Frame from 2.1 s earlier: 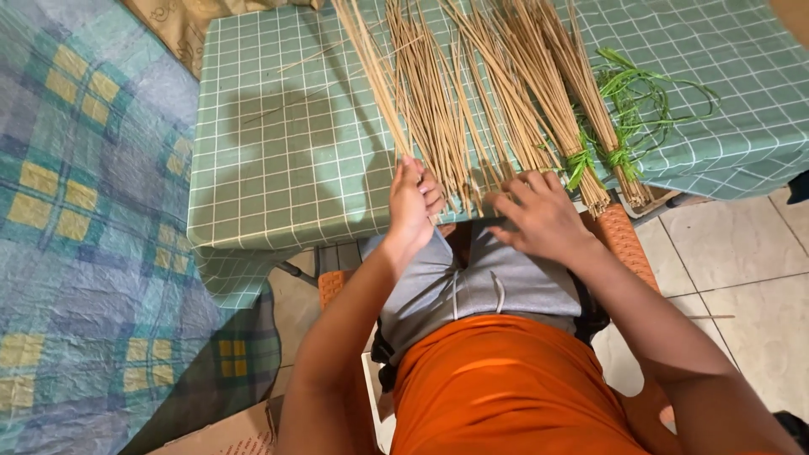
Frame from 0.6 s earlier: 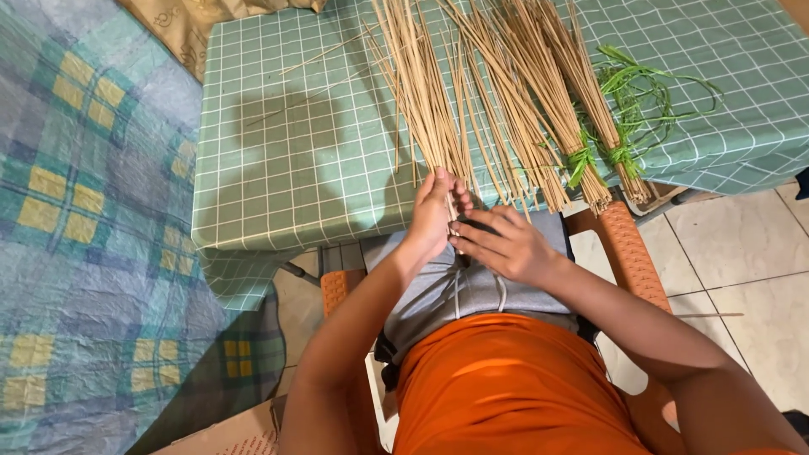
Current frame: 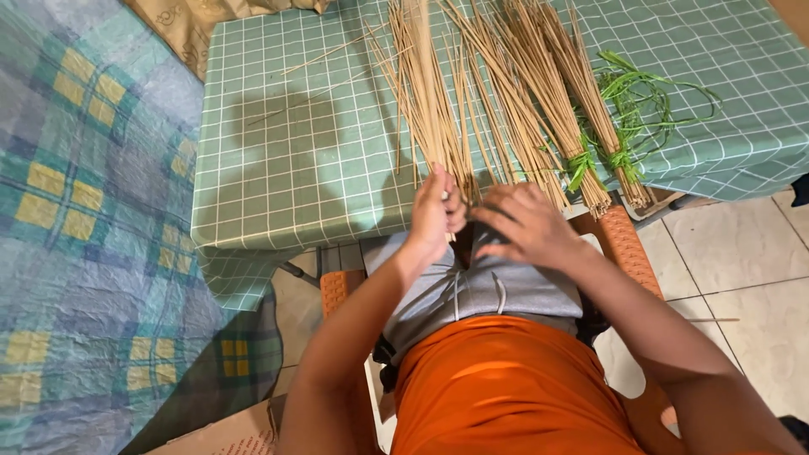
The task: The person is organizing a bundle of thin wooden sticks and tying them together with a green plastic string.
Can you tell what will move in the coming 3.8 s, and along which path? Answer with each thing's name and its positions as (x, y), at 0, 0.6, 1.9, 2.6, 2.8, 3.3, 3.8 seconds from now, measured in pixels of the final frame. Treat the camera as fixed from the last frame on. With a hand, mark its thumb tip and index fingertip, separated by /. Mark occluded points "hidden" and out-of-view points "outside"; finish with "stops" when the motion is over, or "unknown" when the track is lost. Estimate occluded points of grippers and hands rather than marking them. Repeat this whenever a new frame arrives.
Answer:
bundle of thin wooden sticks: (431, 107) (399, 104) (385, 104) (385, 106) (385, 106) (433, 114) (435, 115)
left hand: (434, 163)/(451, 186) (410, 156)/(427, 177) (400, 153)/(425, 174) (403, 153)/(426, 174) (403, 154)/(425, 174) (452, 166)/(463, 183) (452, 172)/(462, 188)
right hand: (473, 249)/(471, 210) (508, 194)/(503, 187) (513, 225)/(496, 191) (515, 200)/(512, 200) (511, 194)/(507, 188) (461, 252)/(466, 252) (467, 256)/(460, 251)

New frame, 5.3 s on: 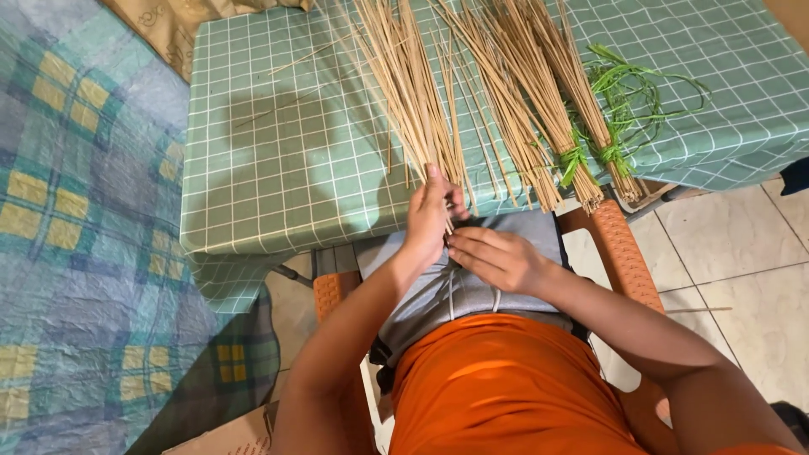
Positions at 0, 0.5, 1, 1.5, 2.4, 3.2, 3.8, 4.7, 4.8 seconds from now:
bundle of thin wooden sticks: (410, 116) (405, 114) (393, 109) (400, 113) (419, 117) (407, 116) (417, 114) (418, 122) (423, 125)
left hand: (429, 167)/(451, 195) (406, 163)/(434, 189) (397, 158)/(423, 184) (443, 162)/(442, 189) (419, 164)/(439, 196) (405, 162)/(430, 190) (438, 170)/(459, 197) (414, 164)/(443, 193) (422, 172)/(449, 203)
right hand: (462, 259)/(455, 256) (454, 260)/(458, 227) (486, 220)/(477, 212) (461, 259)/(469, 262) (477, 229)/(481, 195) (508, 189)/(510, 187) (468, 260)/(466, 264) (456, 265)/(454, 255) (459, 250)/(462, 230)

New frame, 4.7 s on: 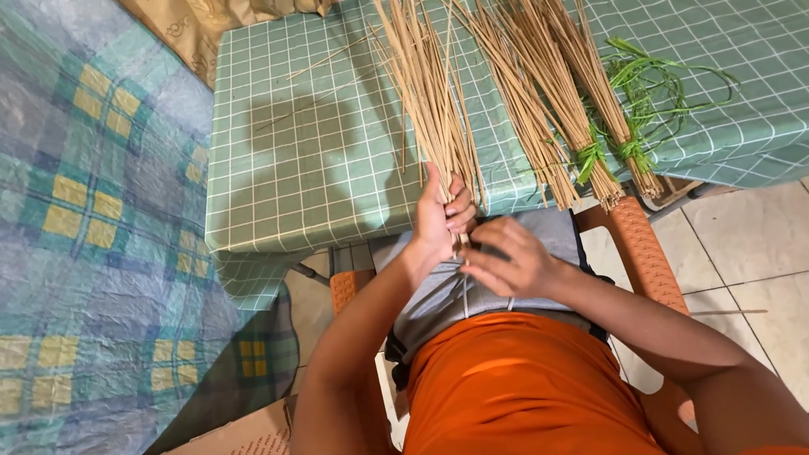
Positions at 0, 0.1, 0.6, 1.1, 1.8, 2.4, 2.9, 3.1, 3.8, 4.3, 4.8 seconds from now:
bundle of thin wooden sticks: (430, 121) (434, 125) (437, 123) (437, 116) (400, 110) (401, 114) (404, 114) (411, 112) (432, 120) (437, 127) (404, 113)
left hand: (426, 163)/(455, 192) (434, 171)/(461, 201) (444, 171)/(470, 189) (441, 170)/(469, 198) (409, 157)/(436, 185) (411, 158)/(436, 186) (412, 159)/(438, 186) (418, 160)/(444, 186) (449, 165)/(461, 189) (425, 163)/(461, 195) (401, 155)/(433, 184)
right hand: (468, 263)/(466, 253) (472, 248)/(474, 228) (470, 260)/(482, 223) (482, 248)/(486, 224) (560, 197)/(548, 166) (538, 168)/(537, 171) (559, 162)/(558, 172) (544, 180)/(546, 190) (483, 274)/(472, 255) (457, 263)/(462, 239) (471, 233)/(468, 212)

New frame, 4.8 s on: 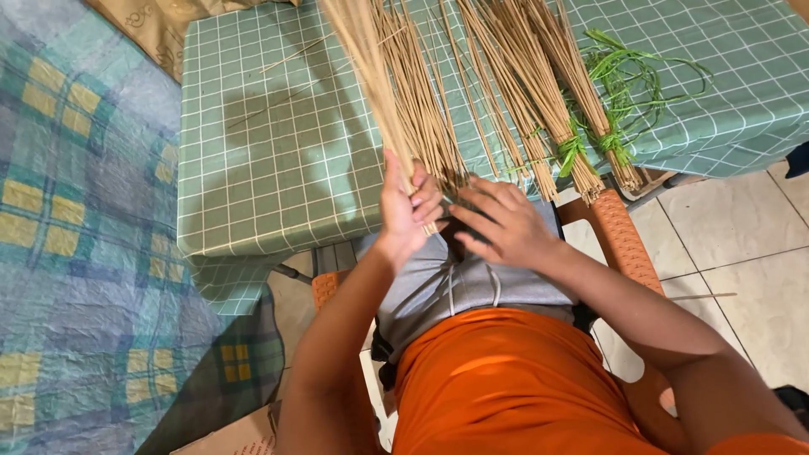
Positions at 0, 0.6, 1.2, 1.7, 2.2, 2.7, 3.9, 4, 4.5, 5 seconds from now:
bundle of thin wooden sticks: (384, 107) (385, 109) (402, 111) (409, 112) (397, 110) (380, 106) (414, 115) (411, 109) (420, 113) (393, 102)
left hand: (383, 152)/(416, 181) (382, 151)/(415, 181) (394, 154)/(439, 176) (416, 156)/(438, 187) (394, 161)/(433, 189) (382, 154)/(416, 183) (436, 158)/(443, 184) (437, 155)/(445, 186) (416, 163)/(448, 194) (393, 151)/(421, 180)
right hand: (456, 231)/(452, 209) (478, 199)/(471, 192) (467, 231)/(470, 237) (439, 263)/(445, 264) (443, 247)/(441, 242) (467, 202)/(457, 194) (455, 254)/(452, 256) (451, 255)/(449, 256) (444, 249)/(449, 230) (491, 197)/(469, 171)

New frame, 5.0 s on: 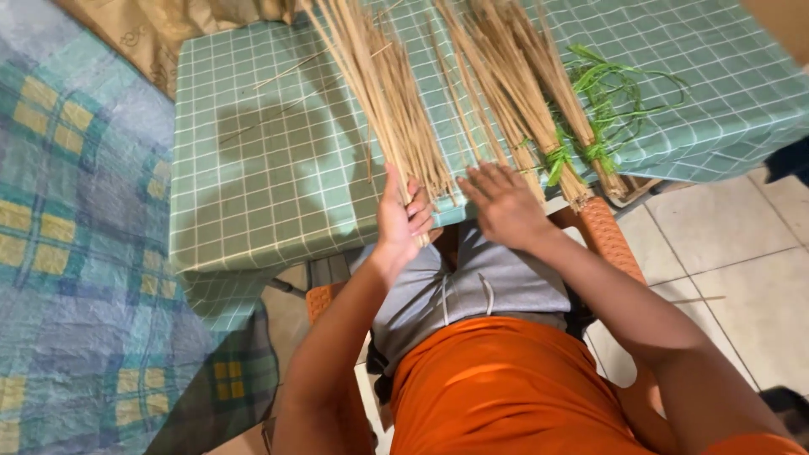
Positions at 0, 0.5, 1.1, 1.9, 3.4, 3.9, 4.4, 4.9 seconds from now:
bundle of thin wooden sticks: (383, 116) (383, 118) (383, 120) (400, 126) (364, 120) (404, 130) (402, 137) (360, 131)
left hand: (384, 164)/(412, 191) (387, 164)/(414, 193) (389, 169)/(415, 194) (424, 172)/(438, 196) (372, 164)/(404, 193) (433, 172)/(439, 196) (426, 175)/(437, 213) (386, 156)/(396, 189)
right hand: (481, 206)/(459, 182) (477, 204)/(471, 194) (507, 196)/(496, 185) (434, 279)/(436, 272) (509, 187)/(510, 197) (454, 261)/(456, 262) (449, 252)/(455, 246) (454, 204)/(445, 197)

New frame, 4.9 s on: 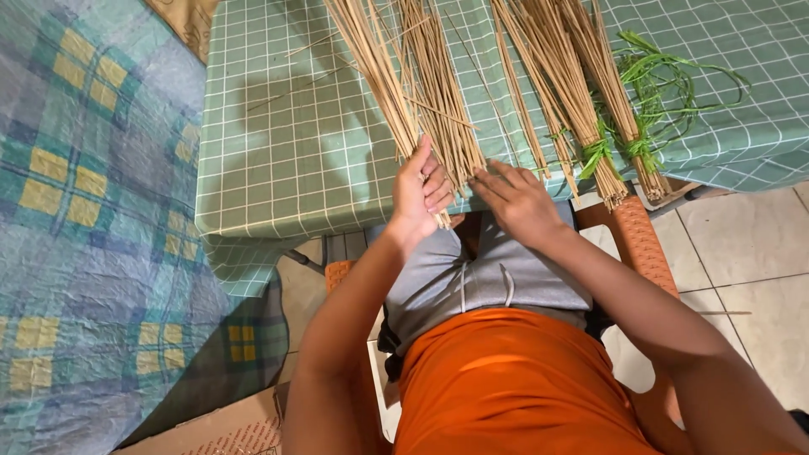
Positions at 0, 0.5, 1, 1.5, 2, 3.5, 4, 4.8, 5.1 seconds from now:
bundle of thin wooden sticks: (396, 107) (392, 105) (423, 113) (414, 115) (393, 109) (417, 107) (437, 106) (393, 92) (392, 88)
left hand: (420, 136)/(427, 170) (421, 138)/(427, 170) (443, 147)/(471, 168) (447, 147)/(454, 181) (421, 142)/(438, 169) (446, 151)/(453, 178) (460, 155)/(460, 196) (431, 140)/(431, 176) (433, 141)/(431, 176)
right hand: (484, 192)/(474, 184) (526, 183)/(521, 183) (496, 224)/(495, 227) (481, 249)/(464, 238) (469, 183)/(462, 170) (461, 254)/(455, 248) (485, 218)/(491, 183) (532, 161)/(539, 141) (529, 169)/(524, 152)

